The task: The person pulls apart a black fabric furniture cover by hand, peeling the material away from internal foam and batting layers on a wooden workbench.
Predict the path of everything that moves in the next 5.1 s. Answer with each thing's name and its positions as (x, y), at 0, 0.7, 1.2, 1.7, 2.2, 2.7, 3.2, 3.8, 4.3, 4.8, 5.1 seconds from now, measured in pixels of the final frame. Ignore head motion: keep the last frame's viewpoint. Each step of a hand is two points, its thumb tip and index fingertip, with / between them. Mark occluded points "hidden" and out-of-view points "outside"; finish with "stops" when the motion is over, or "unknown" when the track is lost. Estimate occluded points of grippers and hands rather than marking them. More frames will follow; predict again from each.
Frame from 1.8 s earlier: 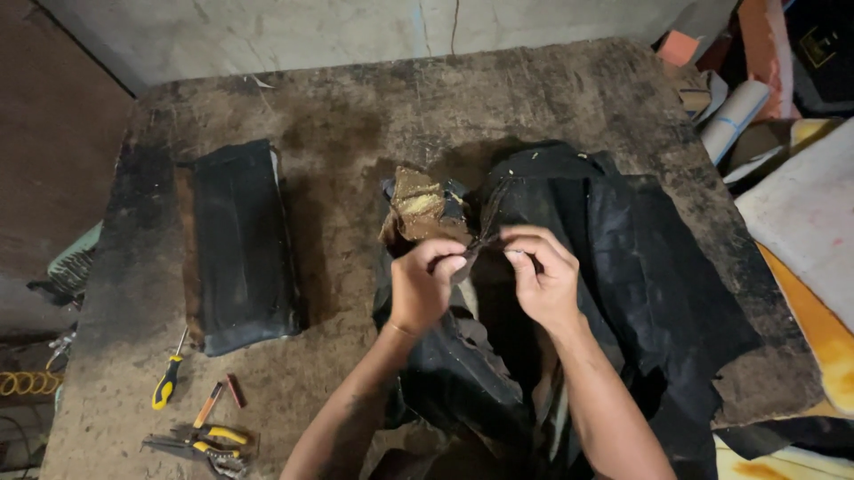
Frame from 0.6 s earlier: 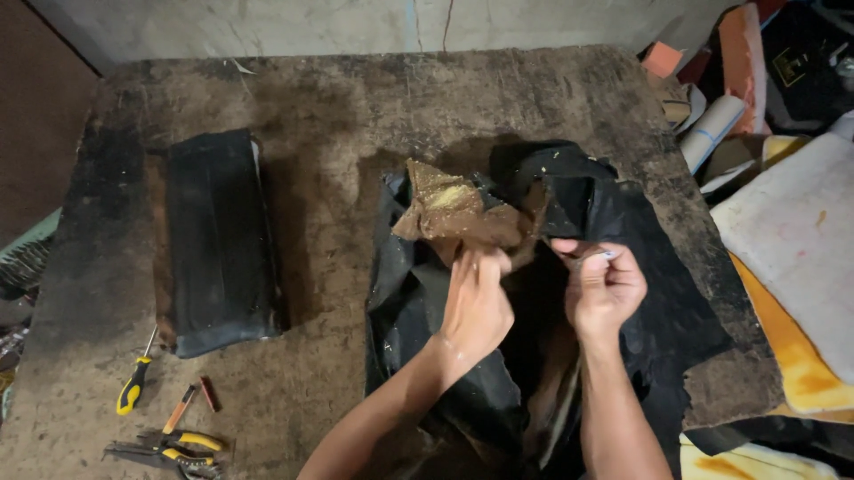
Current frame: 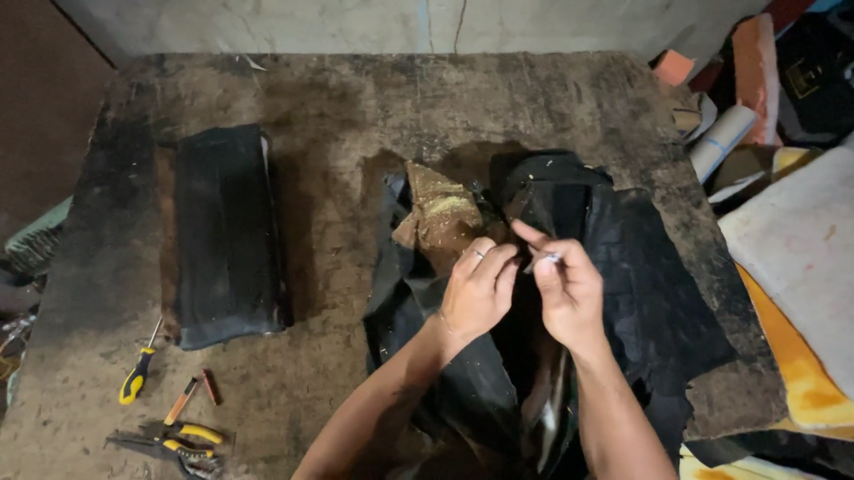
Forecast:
black fabric furniture cover: (540, 309) (539, 309) (544, 314) (540, 315) (542, 319) (540, 317) (544, 322) (515, 312) (520, 311) (524, 312) (530, 311)
small white razor blade: (550, 259) (511, 255) (502, 257) (494, 261) (498, 270) (511, 260) (513, 281) (480, 261) (471, 260) (460, 262) (472, 258)
left hand: (516, 258)/(517, 250) (498, 261)/(501, 254) (483, 263)/(484, 256) (486, 266)/(489, 258) (496, 269)/(496, 266) (479, 262)/(476, 253) (458, 290)/(460, 251) (453, 269)/(459, 258) (456, 267)/(462, 258) (451, 266)/(457, 258) (446, 260)/(450, 253)
right hand: (540, 254)/(534, 262) (512, 252)/(510, 260) (505, 256)/(501, 264) (495, 256)/(492, 262) (495, 264)/(498, 273) (508, 264)/(506, 271) (506, 276)/(495, 282) (479, 256)/(479, 261) (468, 259)/(470, 259) (461, 262)/(462, 259) (471, 258)/(468, 260)

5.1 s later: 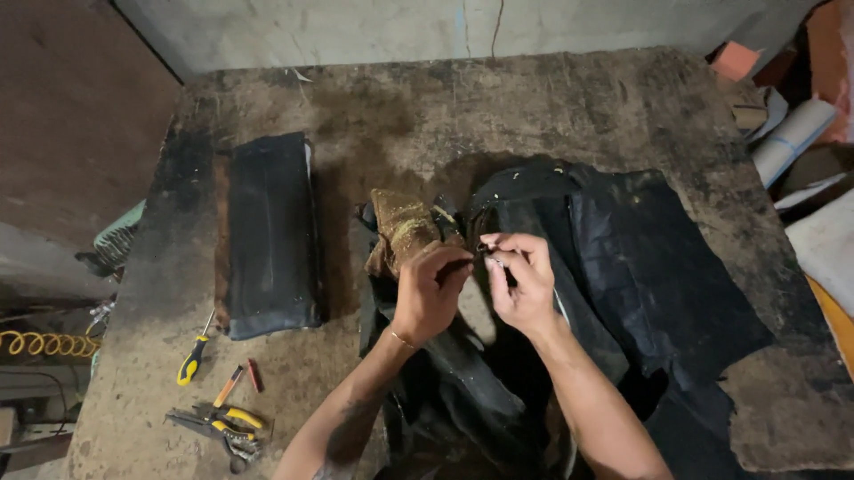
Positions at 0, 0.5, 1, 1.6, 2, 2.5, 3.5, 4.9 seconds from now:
black fabric furniture cover: (552, 315) (552, 316) (546, 312) (544, 318) (551, 302) (555, 304) (552, 305) (535, 319)
small white razor blade: (495, 259) (501, 259) (556, 280) (528, 307) (551, 300) (526, 294) (503, 285) (497, 247)
left hand: (468, 260)/(472, 253) (466, 267)/(469, 259) (465, 309)/(491, 294) (480, 294)/(482, 289) (487, 312)/(507, 312) (495, 313)/(510, 317) (492, 302)/(489, 307) (467, 286)/(450, 281)
right hand: (494, 259)/(490, 260) (502, 258)/(499, 260) (550, 273)/(547, 276) (521, 310)/(511, 306) (535, 295)/(534, 299) (522, 287)/(518, 290) (504, 279)/(501, 289) (497, 244)/(502, 249)

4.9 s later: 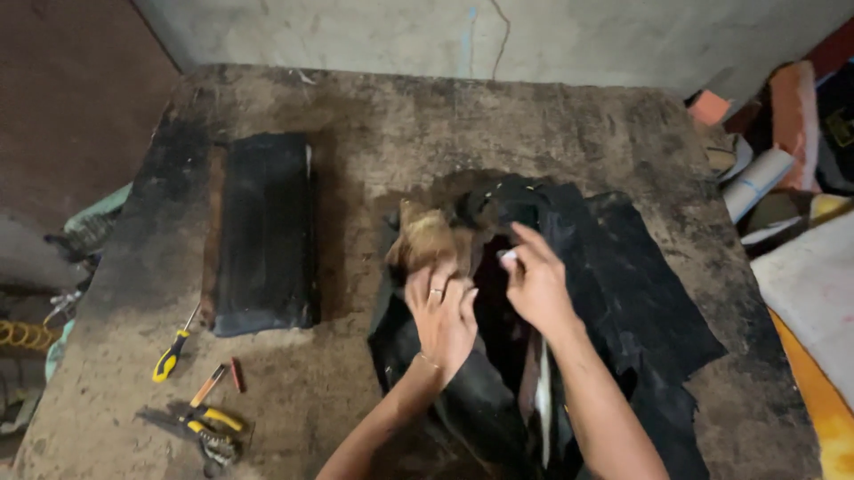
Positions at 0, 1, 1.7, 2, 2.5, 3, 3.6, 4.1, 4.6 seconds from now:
black fabric furniture cover: (544, 327) (520, 311) (521, 329) (525, 327) (524, 323) (546, 274) (551, 275) (548, 277) (540, 288)
small white razor blade: (508, 256) (576, 337) (566, 445) outside (586, 479) (623, 370) (610, 418) (583, 478) (591, 415)
left hand: (480, 291)/(463, 285) (482, 346)/(452, 357) (384, 357)/(370, 333) (481, 417)/(465, 393) (502, 431)/(522, 398) (538, 343)/(544, 319) (530, 331)/(544, 312) (505, 342)/(517, 321) (562, 428)/(531, 409)
right hand: (509, 253)/(513, 258) (563, 332)/(551, 327) (561, 453)/(562, 450) outside (589, 472)/(589, 464) (627, 366)/(627, 366) (609, 416)/(609, 413) (585, 477)/outside (595, 414)/(595, 411)

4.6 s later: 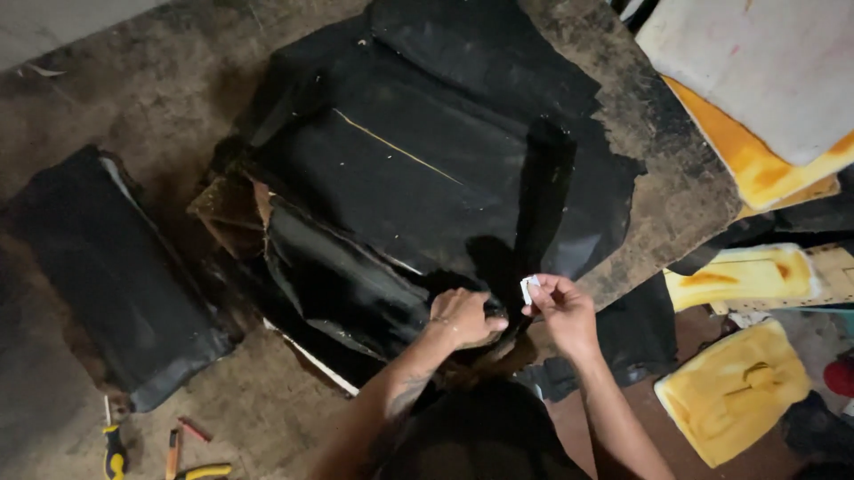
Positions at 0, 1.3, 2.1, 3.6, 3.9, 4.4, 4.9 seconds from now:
black fabric furniture cover: (427, 193) (423, 209) (427, 213) (439, 220) stops
small white razor blade: (530, 288) (477, 279) (485, 297) hidden hidden hidden hidden
left hand: (506, 320)/(476, 313) (478, 318)/(481, 314) (492, 335)/(486, 335) (481, 339)/(479, 342) (477, 336)/(475, 338) (476, 335)/(474, 335) (470, 332)/(466, 328)
right hand: (532, 286)/(532, 282) (473, 276)/(476, 282) (487, 308)/(492, 311) (488, 328)/(489, 331) (483, 336)/(484, 334) (478, 334)/(485, 339) (483, 332)/(491, 335)

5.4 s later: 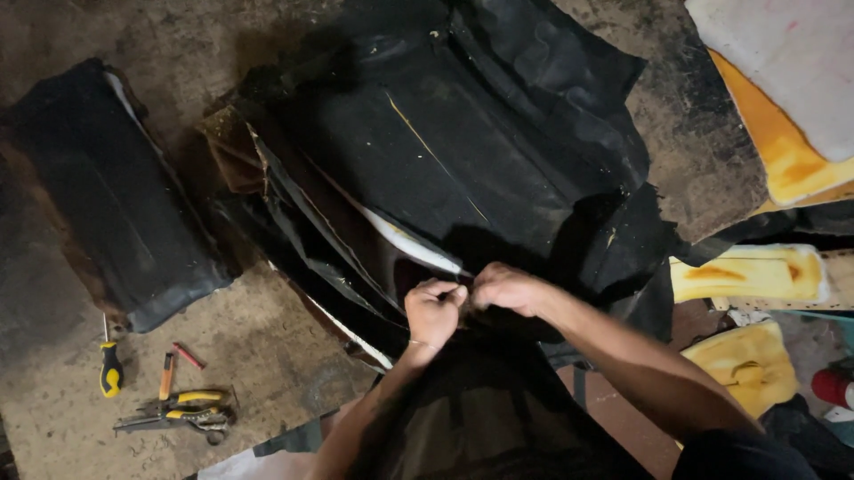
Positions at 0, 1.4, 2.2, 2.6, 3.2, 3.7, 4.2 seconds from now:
left hand: (463, 289)/(459, 286) (470, 316)/(468, 322) (469, 307)/(467, 313) (467, 305)/(466, 309) (467, 312)/(468, 309) (471, 336)/(470, 335) (460, 317)/(467, 319)
right hand: (469, 301)/(476, 307) (476, 306)/(475, 311) (480, 304)/(476, 306) (477, 307)/(474, 310) (477, 307)/(481, 313) (478, 320)/(483, 328) (472, 308)/(475, 313)

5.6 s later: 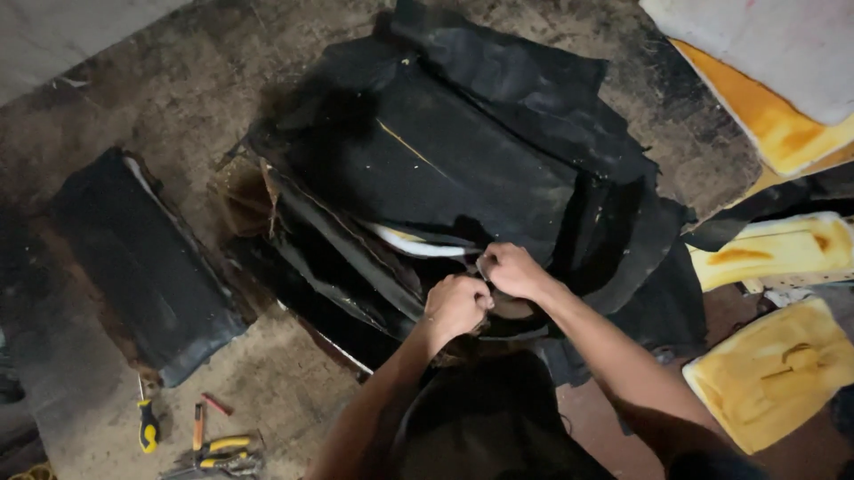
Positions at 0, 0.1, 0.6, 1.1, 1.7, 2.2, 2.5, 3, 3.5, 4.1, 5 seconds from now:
black fabric furniture cover: (454, 200) (454, 205) (442, 206) (403, 216) (404, 215) (406, 218) (409, 216) (412, 217) stops
small white razor blade: hidden hidden (493, 280) (478, 319) (467, 324) (478, 310) (463, 323) (458, 326) (457, 326) (482, 336) hidden
left hand: (489, 301)/(490, 303) (489, 290)/(492, 295) (481, 303)/(479, 307) (452, 332)/(452, 336) (448, 331)/(449, 337) (438, 327)/(440, 335) (437, 327)/(440, 340) (441, 330)/(439, 341) (438, 327)/(435, 337) (475, 351)/(454, 341) (457, 335)/(454, 339)
right hand: (485, 265)/(480, 265) (488, 257)/(483, 256) (495, 268)/(490, 277) (478, 321)/(482, 316) (469, 332)/(466, 326) (476, 316)/(477, 311) (462, 323)/(459, 321) (456, 331)/(461, 331) (457, 329)/(454, 336) (488, 336)/(485, 340) (468, 338)/(467, 339)

